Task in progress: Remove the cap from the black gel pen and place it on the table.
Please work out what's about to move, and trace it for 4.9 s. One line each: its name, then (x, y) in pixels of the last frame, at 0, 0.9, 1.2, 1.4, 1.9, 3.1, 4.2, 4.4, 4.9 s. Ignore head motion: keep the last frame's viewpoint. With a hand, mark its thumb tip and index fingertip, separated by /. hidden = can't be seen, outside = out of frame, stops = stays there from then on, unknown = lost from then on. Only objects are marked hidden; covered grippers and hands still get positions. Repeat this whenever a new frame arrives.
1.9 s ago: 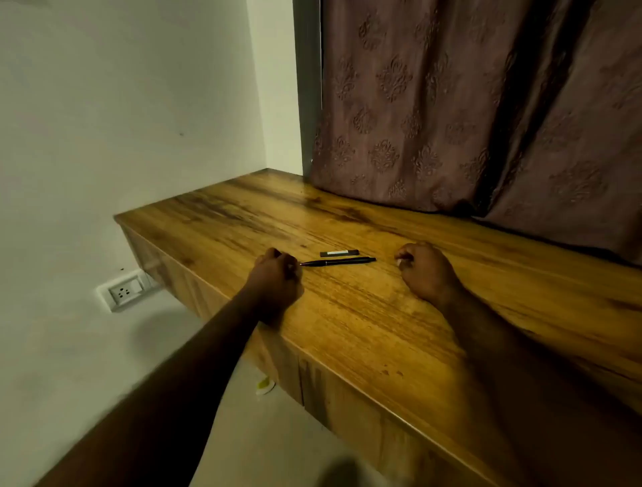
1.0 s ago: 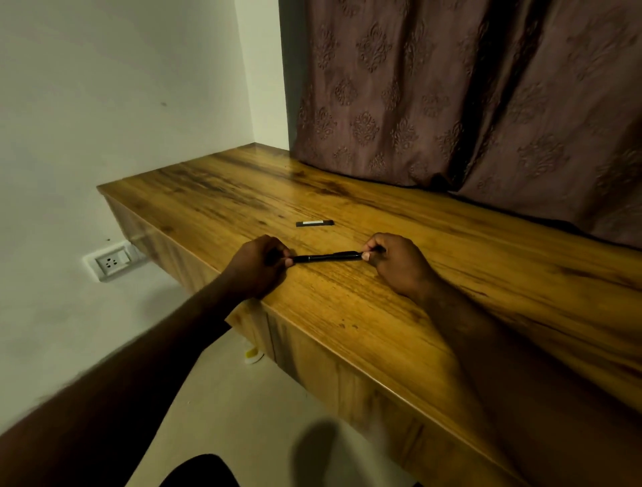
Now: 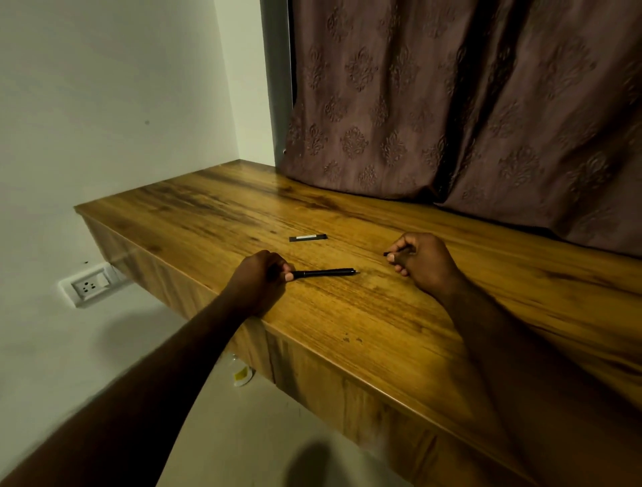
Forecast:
tiny pale eraser plug: (356, 271) (356, 273) (357, 272) (357, 272) (357, 272) (358, 271) (399, 261) stops
left hand: (290, 276)/(287, 274) (305, 271)/(286, 265) (312, 275)/(288, 263) (313, 277)/(288, 264) (264, 245)/(270, 248) (310, 275)/(311, 267) (301, 275)/(311, 265) (301, 274)/(311, 266) (304, 279)/(309, 267)
right hand: (392, 257)/(390, 257) (390, 254)/(381, 253) (387, 258)/(381, 251) (385, 259)/(386, 241) (383, 255)/(386, 263) (356, 271)/(357, 274) (398, 263)/(399, 265) stops

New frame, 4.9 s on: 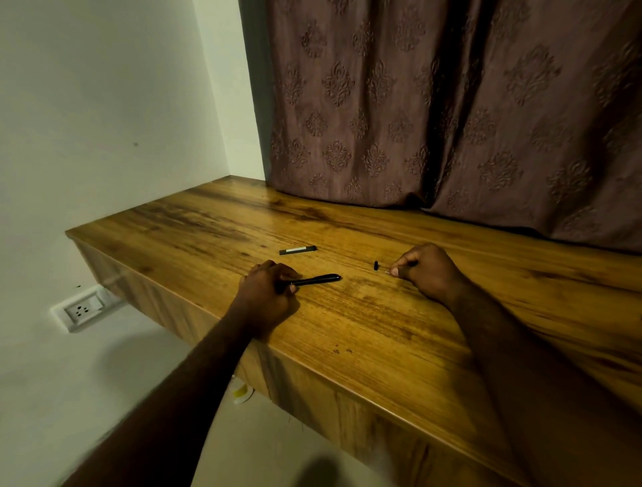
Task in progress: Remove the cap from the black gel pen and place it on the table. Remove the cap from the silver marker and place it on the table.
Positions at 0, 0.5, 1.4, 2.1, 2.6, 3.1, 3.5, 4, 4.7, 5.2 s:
black pen (mechanical pencil): (307, 281) (311, 280) (321, 276) (326, 279) stops
silver marker-like lead case: (297, 250) (297, 250) (297, 250) (297, 249) (284, 253) (335, 287) (349, 282) (348, 287) (338, 282) (351, 286)
small black square case cap: (313, 248) (313, 248) (313, 248) (312, 247) (299, 241) (356, 279) (372, 274) (367, 282) (368, 305) (369, 304)
left hand: (293, 292)/(298, 280) (286, 284)/(299, 280) (264, 264)/(269, 264) (283, 249)/(282, 254) (271, 265)/(275, 270) (319, 297)/(319, 297) (337, 293)/(334, 290) (355, 284)/(354, 278) (346, 283)/(342, 282) (360, 293)/(360, 274)
right hand: (391, 271)/(391, 273) (330, 282)/(327, 269) (358, 272)/(346, 262) (321, 298)/(346, 301) (339, 271)/(346, 288) (364, 280)/(362, 288) (369, 274)/(363, 281) (363, 279)/(365, 288) (372, 301)/(363, 299) (367, 279)/(363, 282)

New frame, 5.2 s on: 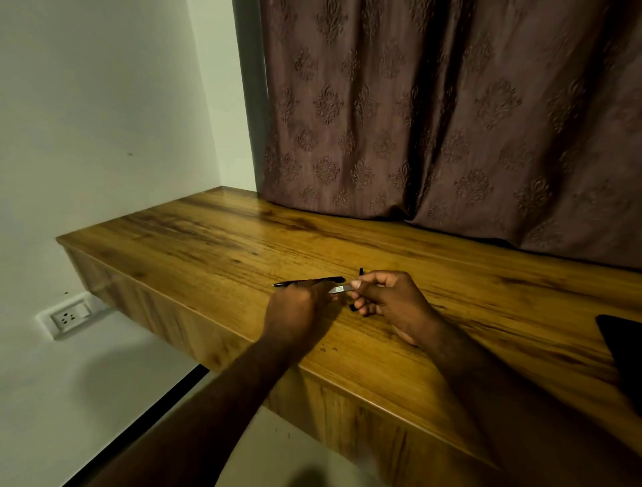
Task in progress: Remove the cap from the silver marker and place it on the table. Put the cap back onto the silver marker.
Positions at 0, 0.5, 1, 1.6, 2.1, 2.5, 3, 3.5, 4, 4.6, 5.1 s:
silver marker-like lead case: (337, 289) (350, 274) (347, 277) (345, 277) (345, 279) (345, 279) (339, 275) (338, 275) (336, 267) stops
left hand: (346, 295)/(346, 278) (332, 285)/(343, 268) (332, 291)/(341, 274) (344, 283)/(341, 273) (350, 286)/(342, 275) (346, 285)/(341, 274) (339, 276)/(337, 271) (335, 275)/(335, 270) (327, 272)/(329, 261) stops
right hand: (352, 283)/(348, 286) (363, 280)/(358, 279) (363, 279)/(358, 279) (363, 277)/(356, 281) (362, 279)/(357, 283) (364, 278)/(361, 283) (382, 273)/(378, 278) (390, 271)/(384, 276) (393, 260)/(394, 266) (374, 271)/(383, 278) (375, 274)/(380, 280)

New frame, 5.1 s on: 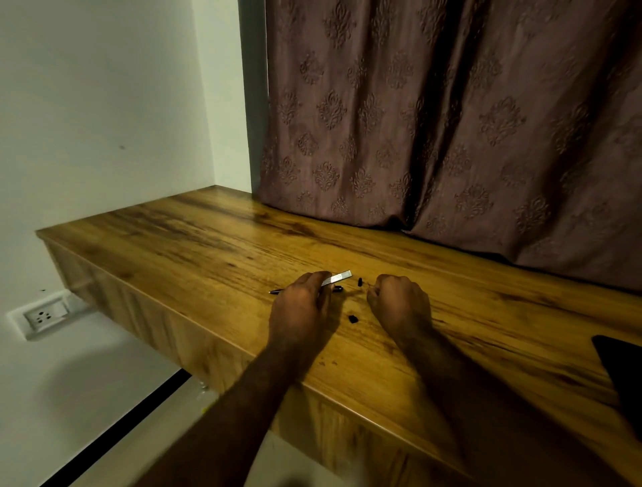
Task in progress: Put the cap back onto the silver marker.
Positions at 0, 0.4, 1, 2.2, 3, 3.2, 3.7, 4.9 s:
silver marker-like lead case: (337, 277) (337, 278) (335, 277) (343, 285) (339, 287) (339, 289) (340, 295) (342, 300)
left hand: (333, 281)/(331, 271) (331, 281)/(331, 270) (326, 282)/(329, 271) (348, 287)/(340, 285) (350, 289)/(338, 285) (348, 292)/(339, 288) (342, 302)/(343, 294) (347, 302)/(345, 289)
right hand: (374, 285)/(379, 291) (372, 285)/(378, 291) (379, 278)/(382, 297) (361, 280)/(358, 277) (358, 285)/(353, 282) (359, 290)/(353, 286) (359, 300)/(362, 286) (359, 306)/(362, 293)

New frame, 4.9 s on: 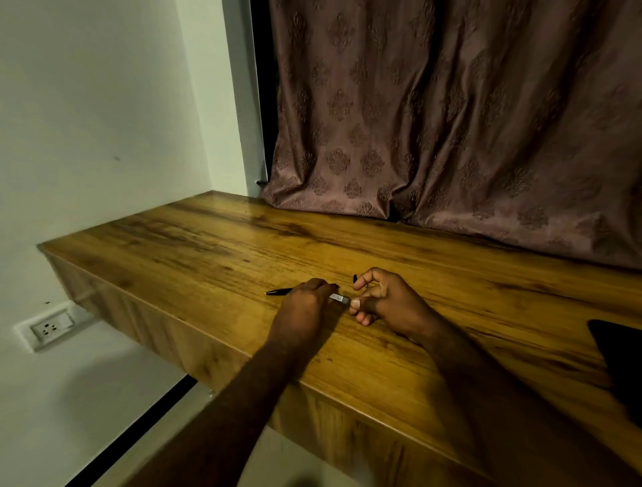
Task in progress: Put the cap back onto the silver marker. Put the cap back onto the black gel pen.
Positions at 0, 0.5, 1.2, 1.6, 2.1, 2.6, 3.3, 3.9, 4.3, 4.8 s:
black pen (mechanical pencil): (283, 291) (283, 291) (283, 291) (283, 291) (283, 291) (283, 291) (283, 291) (307, 280) (312, 279) (299, 237)
silver marker-like lead case: (337, 297) (335, 296) (331, 283) (332, 285) (335, 282) (263, 268) (277, 268) stops
small black square case cap: hidden hidden (348, 272) (346, 277) (346, 276) (267, 265) (292, 272) hidden hidden hidden
left hand: (341, 299)/(339, 287) (340, 297)/(339, 285) (345, 288)/(328, 289) (343, 292)/(330, 291) (341, 289)/(331, 290) (251, 277)/(249, 276) (246, 259)/(250, 263) (315, 294)/(309, 281) (309, 291)/(307, 286) (291, 262)/(294, 254)
right hand: (354, 303)/(356, 289) (356, 299)/(355, 290) (352, 272)/(350, 264) (353, 276)/(345, 273) (357, 279)/(342, 269) (367, 273)/(355, 268) (392, 257)/(388, 257) (357, 279)/(375, 279) (365, 277)/(374, 278) (350, 264)/(346, 264)

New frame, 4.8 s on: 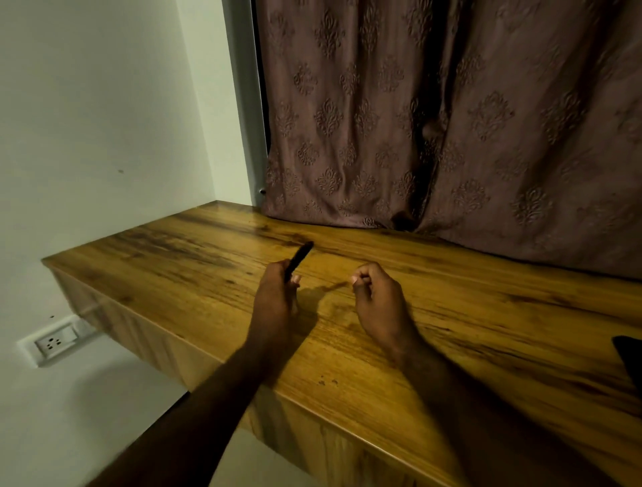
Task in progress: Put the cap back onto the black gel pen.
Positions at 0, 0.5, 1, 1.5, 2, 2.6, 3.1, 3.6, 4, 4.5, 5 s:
black pen (mechanical pencil): (294, 264) (306, 271) (321, 280) (335, 279) (344, 282) (342, 283) (340, 286) (340, 285) (329, 282) (332, 285) (335, 286)
tiny pale eraser plug: hidden hidden hidden hidden hidden hidden hidden hidden (376, 294) (381, 292) (364, 283)
left hand: (294, 276)/(296, 268) (316, 278)/(315, 286) (327, 285)/(327, 286) (336, 283)/(330, 290) (341, 289)/(332, 293) (343, 290)/(334, 293) (340, 290)/(334, 293) (342, 290)/(335, 291) (332, 289)/(327, 284) (330, 291)/(331, 283) (339, 294)/(334, 290)
right hand: (355, 278)/(351, 278) (335, 286)/(334, 288) (336, 286)/(333, 284) (377, 270)/(375, 267) (372, 270)/(368, 267) (366, 277)/(363, 274) (364, 282)/(353, 281) (358, 290)/(350, 276) (374, 290)/(376, 297) (384, 283)/(379, 282) (367, 283)/(363, 278)

